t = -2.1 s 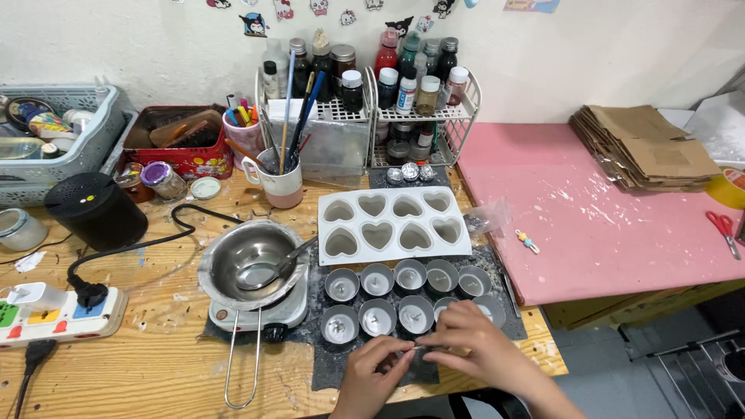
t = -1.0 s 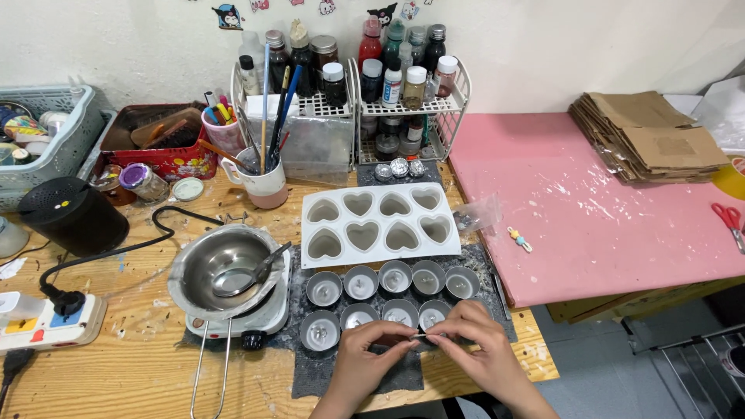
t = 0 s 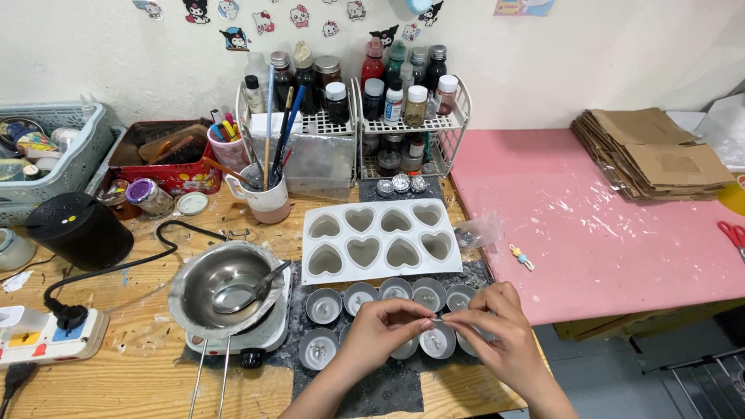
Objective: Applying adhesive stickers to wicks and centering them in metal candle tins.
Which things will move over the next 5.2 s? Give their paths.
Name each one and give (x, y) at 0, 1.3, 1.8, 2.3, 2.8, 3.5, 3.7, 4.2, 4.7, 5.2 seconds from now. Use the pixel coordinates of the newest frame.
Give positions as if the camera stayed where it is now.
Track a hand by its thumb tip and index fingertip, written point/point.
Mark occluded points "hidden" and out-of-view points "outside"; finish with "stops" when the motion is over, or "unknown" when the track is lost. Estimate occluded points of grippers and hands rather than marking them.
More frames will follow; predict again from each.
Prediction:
short candle wick with metal base: (439, 318) (439, 237) (429, 208) stops
left hand: (425, 326)/(430, 316) (388, 301)/(384, 284) stops
right hand: (452, 328)/(449, 314) (446, 243)/(444, 238) (434, 211)/(433, 207) (433, 214)/(432, 211) (430, 215)/(428, 211) (431, 215)/(430, 210) (431, 214)/(431, 211) (432, 215)/(432, 212) stops

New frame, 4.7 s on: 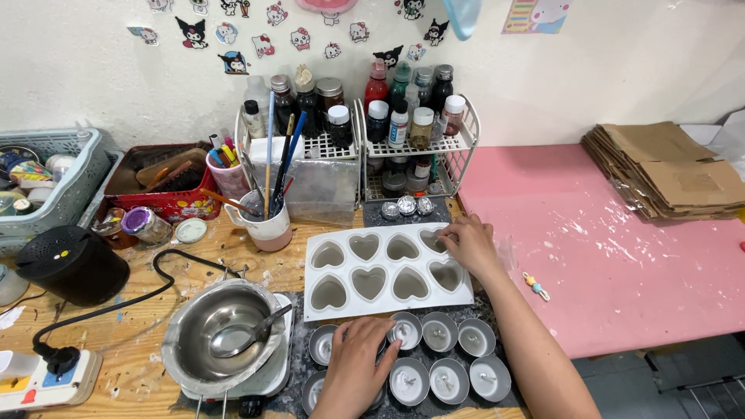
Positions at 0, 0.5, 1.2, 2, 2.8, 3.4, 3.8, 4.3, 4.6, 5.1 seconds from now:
short candle wick with metal base: (438, 239) (439, 237) (438, 238) (442, 240) (494, 292) outside outside outside outside outside
left hand: (398, 344)/(391, 323) (398, 345)/(391, 324) (396, 349)/(390, 328) (397, 350)/(391, 329) (394, 352)/(391, 330) outside outside outside outside outside
right hand: (441, 241)/(443, 238) (443, 239)/(446, 237) (440, 238)/(443, 236) (444, 240)/(448, 237) (501, 296)/(506, 291) outside outside outside outside outside

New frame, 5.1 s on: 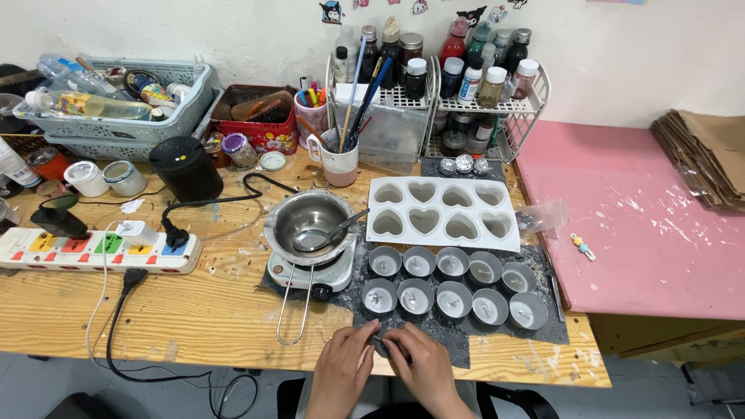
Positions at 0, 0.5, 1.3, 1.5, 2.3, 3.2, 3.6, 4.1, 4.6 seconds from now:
short candle wick with metal base: (380, 340) (378, 338) (456, 303) (479, 293) (487, 190) stops
short candle wick with metal base: hidden hidden hidden hidden hidden hidden hidden (555, 262) (520, 290)
left hand: (371, 352)/(374, 322) (371, 348)/(366, 319) (374, 349)/(369, 321) (374, 344)/(373, 325) (361, 336)/(363, 330) (369, 339)/(370, 332) (401, 340)/(406, 330) (475, 306)/(475, 294) (521, 289)/(519, 277)
right hand: (386, 344)/(389, 337) (388, 343)/(391, 337) (401, 346)/(403, 339) (490, 300)/(488, 292) (491, 191)/(494, 189) (542, 236)/(547, 235) (542, 284)/(546, 275) (558, 273)/(560, 270) (522, 307)/(523, 293)

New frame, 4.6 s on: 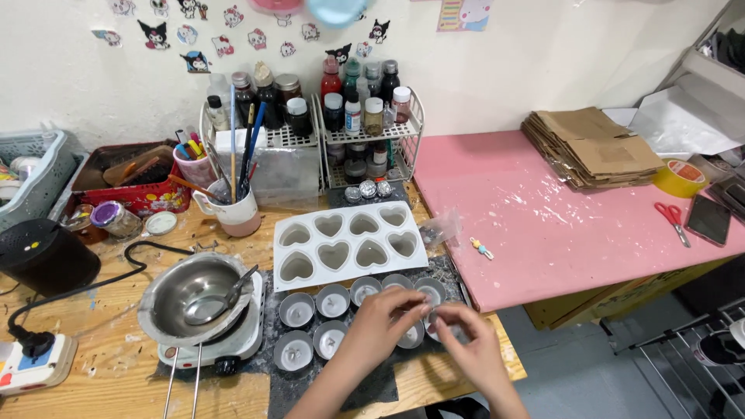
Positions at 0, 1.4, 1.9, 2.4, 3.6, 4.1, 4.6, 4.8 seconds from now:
short candle wick with metal base: (430, 310) (411, 260) (380, 254) stops
left hand: (426, 312)/(424, 299) (403, 266)/(403, 259) (370, 257)/(373, 251) (376, 256)/(380, 247) stops
right hand: (436, 325)/(435, 310) (419, 269)/(416, 245) (393, 261)/(388, 250) stops

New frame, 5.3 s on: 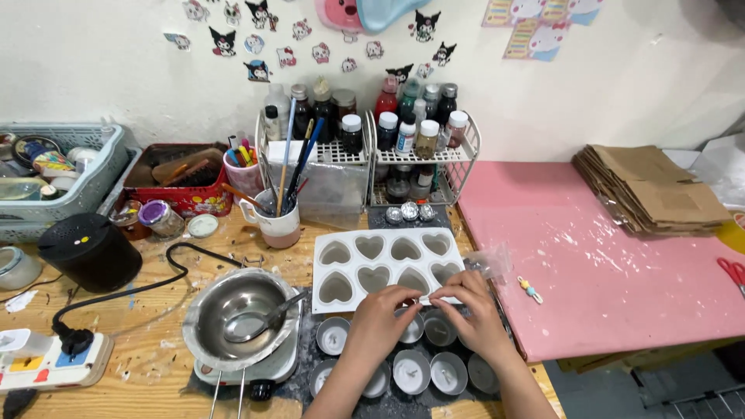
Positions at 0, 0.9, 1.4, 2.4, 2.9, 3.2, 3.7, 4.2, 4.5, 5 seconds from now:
short candle wick with metal base: (425, 300) (424, 298) (465, 273) (448, 265) (444, 270) stops
left hand: (420, 307)/(420, 295) (417, 307)/(417, 294) (390, 299)/(389, 291) (398, 319)/(387, 307) stops
right hand: (436, 305)/(436, 295) (435, 303)/(433, 294) (470, 285)/(469, 276) (456, 271)/(455, 266) (447, 277)/(447, 272) stops

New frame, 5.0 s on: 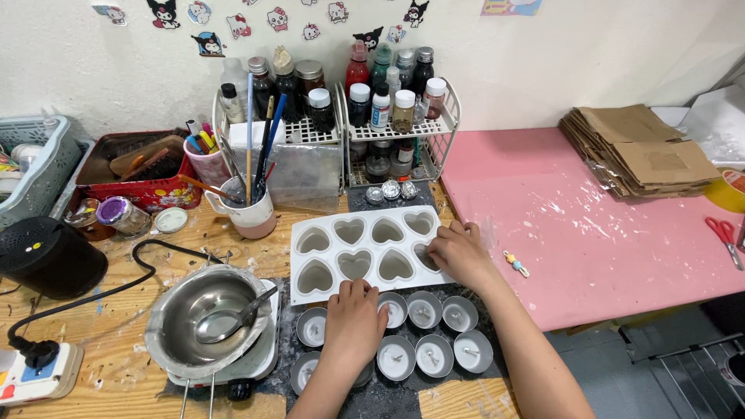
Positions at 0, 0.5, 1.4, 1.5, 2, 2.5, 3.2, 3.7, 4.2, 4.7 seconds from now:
short candle wick with metal base: hidden hidden hidden hidden hidden hidden hidden hidden (495, 313) (471, 338)
left hand: (386, 310)/(374, 297) (386, 310)/(372, 296) (386, 310)/(372, 296) (386, 310)/(373, 295) (385, 310)/(372, 296) (391, 310)/(390, 292) (403, 317)/(405, 303) (404, 318)/(405, 303) (416, 325)/(417, 308) (471, 354)/(473, 329)
right hand: (433, 259)/(432, 253) (434, 255)/(435, 250) (432, 259)/(432, 256) (432, 259)/(432, 257) (432, 261)/(429, 253) (476, 282)/(475, 273) (477, 290)/(481, 278) (480, 296)/(482, 290) (496, 318)/(497, 313) (484, 345)/(482, 337)

